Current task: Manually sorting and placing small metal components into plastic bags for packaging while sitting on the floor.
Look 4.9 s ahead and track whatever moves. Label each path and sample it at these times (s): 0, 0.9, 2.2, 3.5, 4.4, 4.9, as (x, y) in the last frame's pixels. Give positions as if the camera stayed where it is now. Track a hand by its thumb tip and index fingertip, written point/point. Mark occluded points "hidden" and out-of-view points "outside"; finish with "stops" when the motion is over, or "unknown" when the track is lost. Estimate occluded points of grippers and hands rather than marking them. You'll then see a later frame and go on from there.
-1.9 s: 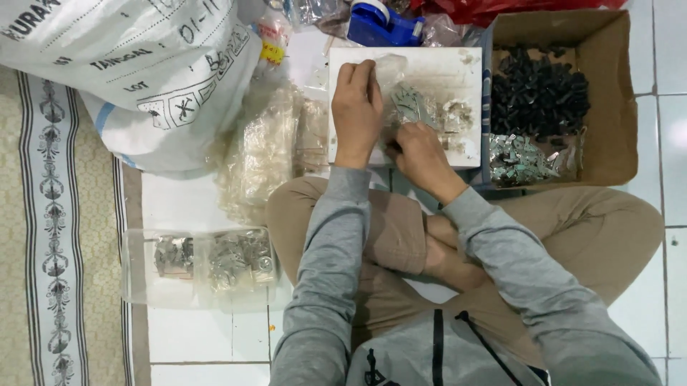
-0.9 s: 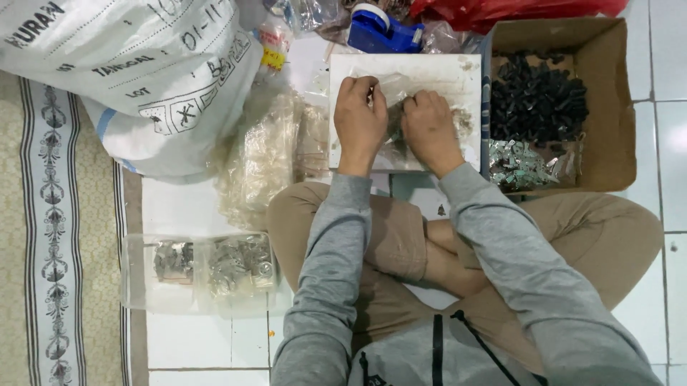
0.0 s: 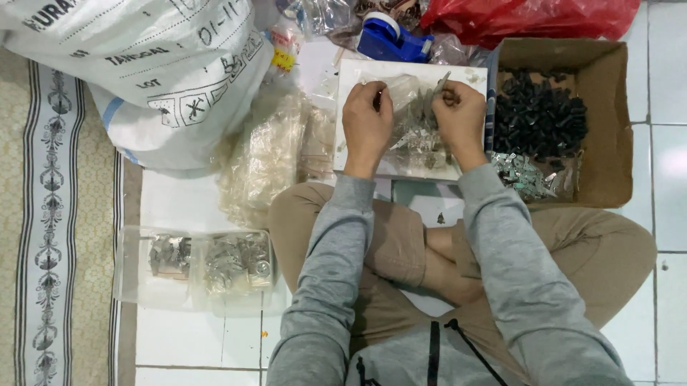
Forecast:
bunch of small flat metal pieces: (440, 88) (396, 92) (417, 119) (413, 110) (415, 117) (418, 118)
left hand: (383, 91)/(385, 87) (383, 96)/(386, 93) (387, 93)/(388, 84) (399, 106)/(405, 102) (387, 99)/(389, 89) (388, 100)/(390, 91)
right hand: (440, 98)/(436, 88) (411, 97)/(410, 82) (413, 130)/(423, 113) (416, 101)/(416, 101) (430, 128)/(430, 126) (435, 138)/(436, 122)

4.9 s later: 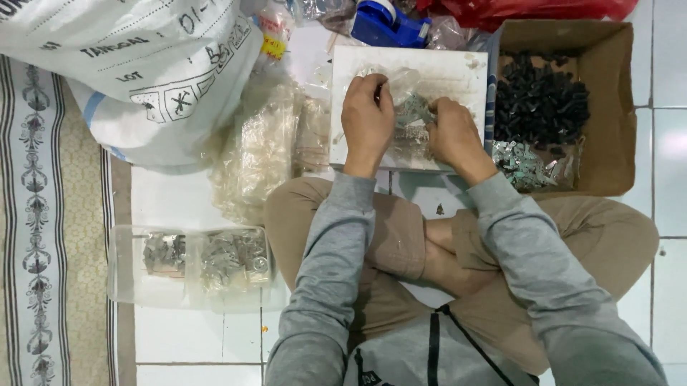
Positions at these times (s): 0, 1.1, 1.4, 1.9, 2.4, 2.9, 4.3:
bunch of small flat metal pieces: (415, 109) (408, 107) (413, 102) (411, 98) (409, 99) (424, 93) (420, 111)
right hand: (433, 129)/(434, 113) (402, 109)/(414, 86) (415, 107)/(419, 94) (415, 106)/(418, 96) (413, 107)/(417, 99) (426, 99)/(442, 86) (432, 127)/(434, 120)

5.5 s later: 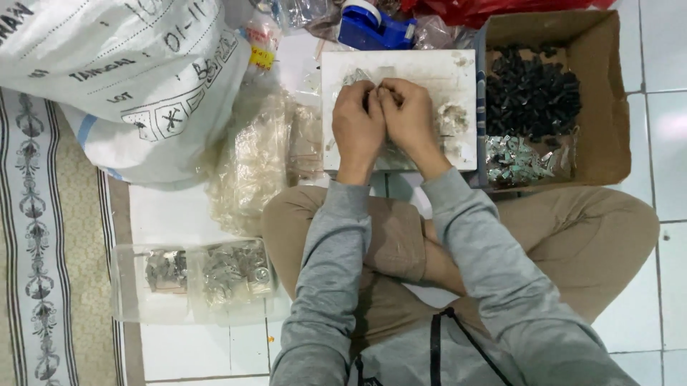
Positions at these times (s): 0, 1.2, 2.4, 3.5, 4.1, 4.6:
small clear plastic bag: (372, 86) (400, 105) (409, 105) (412, 109) (410, 114) (405, 116)
bunch of small flat metal pieces: (370, 86) (382, 81) (400, 89) (412, 87) (402, 88) (406, 94)
left hand: (373, 94)/(375, 88) (380, 129)/(376, 86) (404, 146)/(400, 105) (418, 158)/(400, 131) (396, 133)/(402, 100) (397, 174)/(404, 166)
right hand: (383, 90)/(380, 84) (432, 142)/(440, 137) (437, 140)/(435, 138) (438, 141)/(422, 130) (467, 176)/(460, 165) (420, 183)/(415, 144)

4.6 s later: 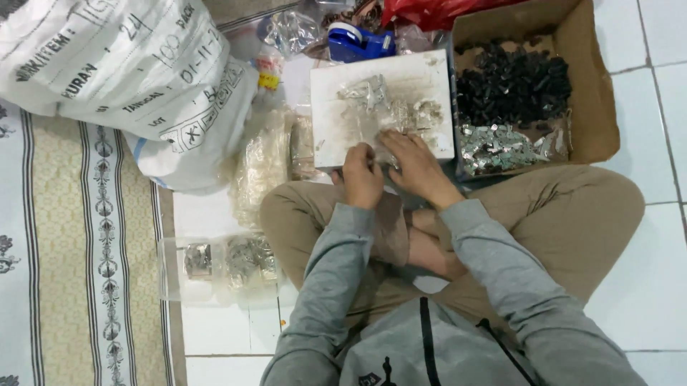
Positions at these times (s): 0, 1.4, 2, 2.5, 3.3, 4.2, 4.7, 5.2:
small clear plastic bag: (369, 112) (375, 120) (369, 115) (370, 115) (363, 101) stops
left hand: (371, 164)/(375, 156) (371, 155)/(371, 153) (378, 151)/(367, 135) (364, 138)/(364, 141) (399, 142)/(383, 115) (400, 138)/(379, 110) stops
right hand: (392, 171)/(380, 135) (403, 144)/(399, 143) (393, 149)/(391, 146) (389, 125)/(395, 124) (402, 58)/(402, 51) (377, 34)/(378, 32) (378, 29)/(379, 26) (395, 33)/(393, 30)

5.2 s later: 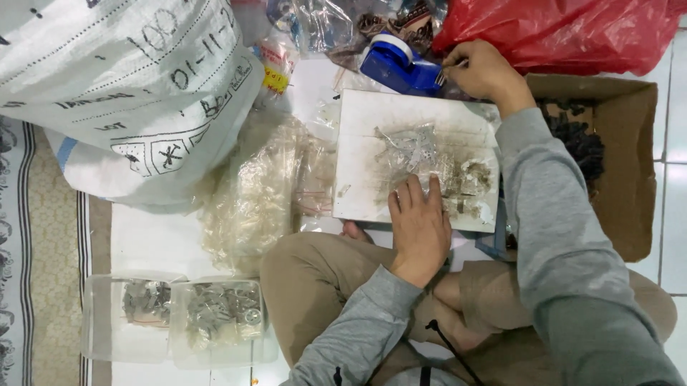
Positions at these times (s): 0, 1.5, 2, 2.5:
strip of clear tape: (451, 66) (424, 160) (421, 165) (429, 159)
left hand: (445, 215)/(429, 174) (437, 203)/(425, 182) (431, 208)/(425, 179) (427, 196)/(422, 179)
right hand: (449, 74)/(447, 68) (429, 168)/(427, 146) (422, 166)/(425, 155) (432, 150)/(451, 140)

